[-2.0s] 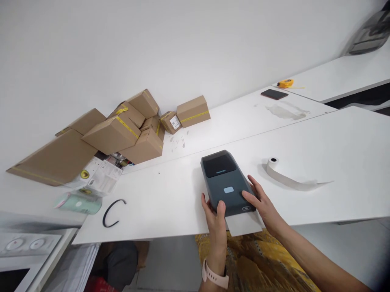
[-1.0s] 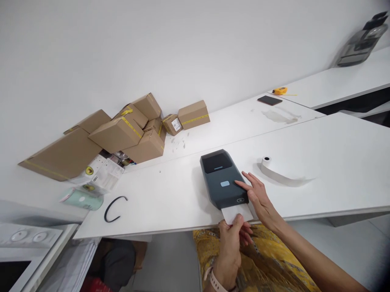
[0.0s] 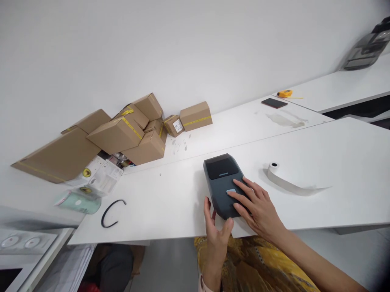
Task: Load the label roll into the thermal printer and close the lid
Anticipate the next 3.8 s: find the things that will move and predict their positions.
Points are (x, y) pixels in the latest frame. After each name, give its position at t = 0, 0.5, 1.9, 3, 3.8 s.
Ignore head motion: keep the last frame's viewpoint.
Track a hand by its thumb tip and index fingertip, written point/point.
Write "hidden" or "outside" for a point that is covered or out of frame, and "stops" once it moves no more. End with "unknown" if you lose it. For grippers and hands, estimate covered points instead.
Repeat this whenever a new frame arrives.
dark teal thermal printer with hinged lid: (227, 185) (228, 186) (220, 167) (219, 167) (222, 170)
large wide white label roll: hidden hidden (223, 177) (221, 179) (265, 169)
left hand: (227, 217)/(207, 198) (233, 215)/(209, 195) (209, 172)/(206, 168) (208, 173)/(200, 165) (209, 172)/(201, 163)
right hand: (235, 203)/(228, 193) (246, 209)/(247, 185) (210, 113)/(210, 122) (226, 184)/(212, 172) (269, 179)/(251, 161)

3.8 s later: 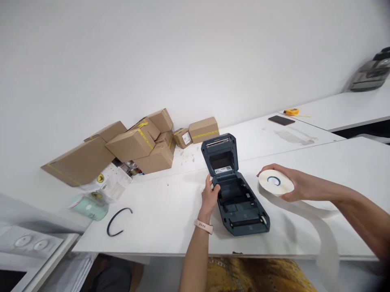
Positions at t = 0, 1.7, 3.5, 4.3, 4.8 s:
large wide white label roll: (275, 184) (258, 184) stops
small narrow white paper roll: hidden (269, 193) hidden (233, 195) (233, 195)
left hand: (218, 184)/(209, 175) (218, 184)/(211, 176) (222, 184)/(213, 176) (233, 211)/(236, 207) (238, 221)/(242, 223)
right hand: (280, 195)/(261, 175) (270, 205)/(262, 197) unknown

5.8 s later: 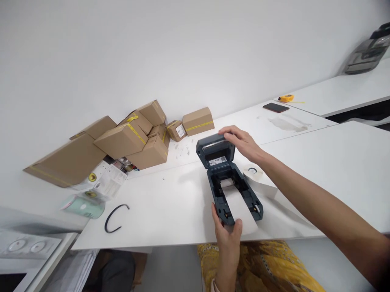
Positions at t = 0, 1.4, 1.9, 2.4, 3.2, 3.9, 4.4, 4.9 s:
dark teal thermal printer with hinged lid: (225, 177) (233, 190) (232, 189) (233, 191) (231, 189) (225, 177) (224, 174) (224, 174)
left hand: (238, 218)/(212, 204) (226, 208)/(211, 200) (240, 227)/(250, 242) (254, 224)/(259, 235) (208, 213)/(207, 205) (217, 175)/(209, 170) (217, 177)/(207, 170) (211, 178)/(204, 169)
right hand: (225, 135)/(219, 136) (250, 201)/(251, 186) (266, 215)/(252, 197) (261, 214)/(248, 199) (256, 206)/(251, 185) (220, 122)/(216, 138) (221, 123)/(218, 115) (223, 177)/(219, 182)

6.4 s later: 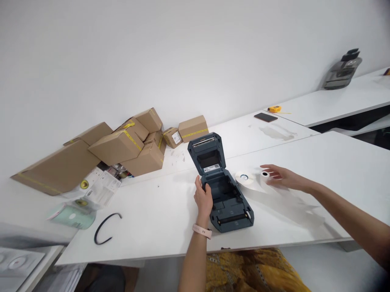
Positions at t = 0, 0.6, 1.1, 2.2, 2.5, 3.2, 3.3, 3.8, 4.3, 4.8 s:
dark teal thermal printer with hinged lid: (218, 182) (219, 181) (218, 182) (217, 178) (216, 178) (218, 183) (219, 185) (224, 195) (225, 197) (225, 198)
large wide white label roll: (245, 181) (244, 180) hidden (219, 191) (219, 191) (220, 189) (220, 189) hidden hidden hidden
left hand: (206, 184)/(199, 176) (206, 184)/(198, 176) (207, 184)/(200, 174) (211, 186)/(206, 178) (211, 184)/(207, 179) (201, 199)/(202, 192) (197, 202)/(199, 195) (212, 203)/(200, 194) (215, 206)/(202, 197) (239, 242)/(250, 257)
right hand: (266, 179)/(261, 169) (251, 188)/(239, 176) unknown

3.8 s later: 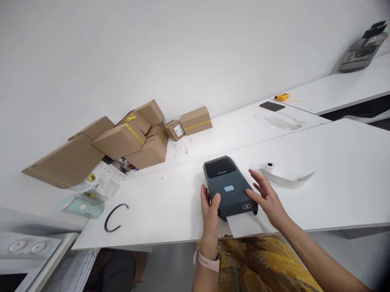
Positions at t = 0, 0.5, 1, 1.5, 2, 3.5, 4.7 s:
dark teal thermal printer with hinged lid: (227, 185) (228, 187) (229, 188) (229, 189) (228, 188) (228, 187) (225, 177)
left hand: (216, 193)/(203, 184) (219, 196)/(205, 188) (243, 229)/(253, 243) (249, 231)/(260, 253) (217, 230)/(224, 236) (214, 210)/(208, 198) (200, 190)/(198, 175)
right hand: (247, 189)/(246, 174) (247, 193)/(248, 177) (259, 208)/(243, 197) (255, 207)/(241, 197) (239, 208)/(230, 195) (252, 199)/(247, 181) (244, 175)/(237, 157)

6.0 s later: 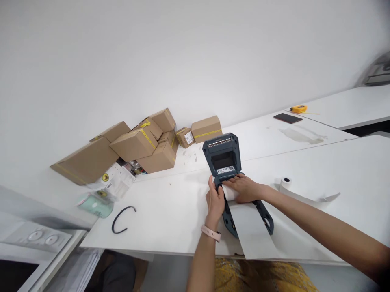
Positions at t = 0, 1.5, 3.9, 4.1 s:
large wide white label roll: (233, 191) (271, 181) (264, 180) (264, 180)
small narrow white paper roll: (286, 184) hidden (236, 191) (235, 192)
right hand: (234, 197)/(222, 183) (280, 191)/(263, 175) (227, 193)/(225, 188) (228, 194)/(226, 188)

